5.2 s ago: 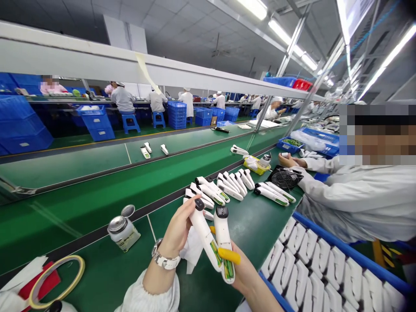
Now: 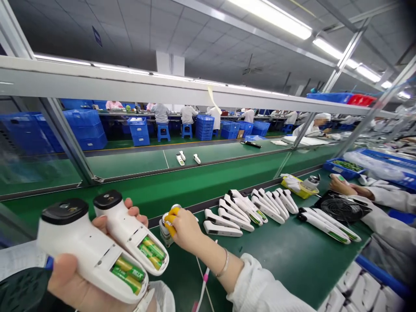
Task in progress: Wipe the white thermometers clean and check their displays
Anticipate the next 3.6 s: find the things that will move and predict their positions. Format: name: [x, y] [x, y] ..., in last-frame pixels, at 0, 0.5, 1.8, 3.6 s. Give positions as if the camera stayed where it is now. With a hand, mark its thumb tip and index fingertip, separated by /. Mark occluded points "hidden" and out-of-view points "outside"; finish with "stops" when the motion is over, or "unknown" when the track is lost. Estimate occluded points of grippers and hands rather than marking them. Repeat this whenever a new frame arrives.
white infrared thermometer: [91, 251] [196, 225] [272, 277] hidden
white infrared thermometer: [131, 232] [205, 250] [257, 300] hidden
white wiping cloth: [171, 222] [232, 226] [303, 270] [304, 278]
left hand: [62, 257]/[109, 222] [195, 206]/[198, 200] [289, 290]/[286, 266] unknown
right hand: [169, 228]/[164, 226] [230, 211]/[223, 202] [290, 269]/[273, 254] [289, 270]/[281, 270]

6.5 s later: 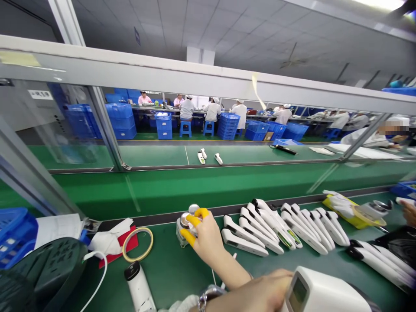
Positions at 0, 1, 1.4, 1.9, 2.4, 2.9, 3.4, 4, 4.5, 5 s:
white infrared thermometer: hidden [281, 292] [275, 282] [276, 287] [274, 284] [276, 288] [280, 294] [287, 305] [292, 304] [277, 302]
white wiping cloth: [192, 225] [305, 231] [333, 293] outside outside [321, 297] [340, 292] outside [331, 289] [328, 290]
right hand: [186, 230]/[186, 220] [298, 227]/[297, 215] [309, 284]/[312, 265] [310, 301]/[309, 286] [312, 302]/[297, 285] [307, 291]/[290, 270] [322, 290]/[326, 271] outside/[287, 294] [328, 293]/[302, 280] [319, 288]/[299, 267]

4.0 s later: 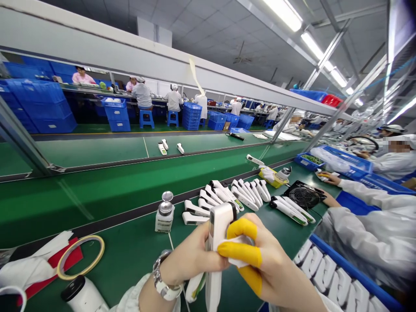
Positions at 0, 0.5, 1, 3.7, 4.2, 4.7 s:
white infrared thermometer: [216, 256] [219, 253] [211, 256] [187, 231] [188, 234] [192, 237]
white wiping cloth: [239, 250] [239, 232] [237, 234] [207, 261] stops
pink and white toothbrush: hidden hidden hidden [219, 216] [209, 234] [211, 238]
left hand: [234, 263]/[238, 239] [236, 259]/[238, 233] [209, 218]/[226, 241] [180, 199]/[200, 212] [183, 200]/[205, 212] [188, 200]/[206, 211]
right hand: [236, 252]/[213, 248] [242, 236]/[225, 233] [237, 234]/[223, 225] [230, 232]/[214, 222] [229, 238]/[204, 230] [232, 242]/[207, 235]

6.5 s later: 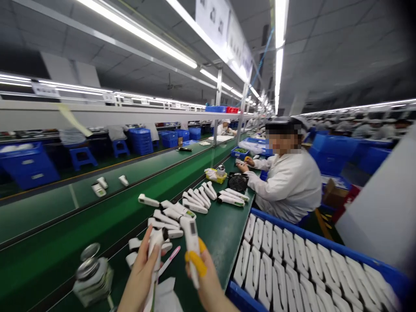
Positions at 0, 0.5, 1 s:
white infrared thermometer: [192, 250] [187, 262] [202, 254]
left hand: [155, 238]/[150, 228] [196, 296]/[215, 288] outside

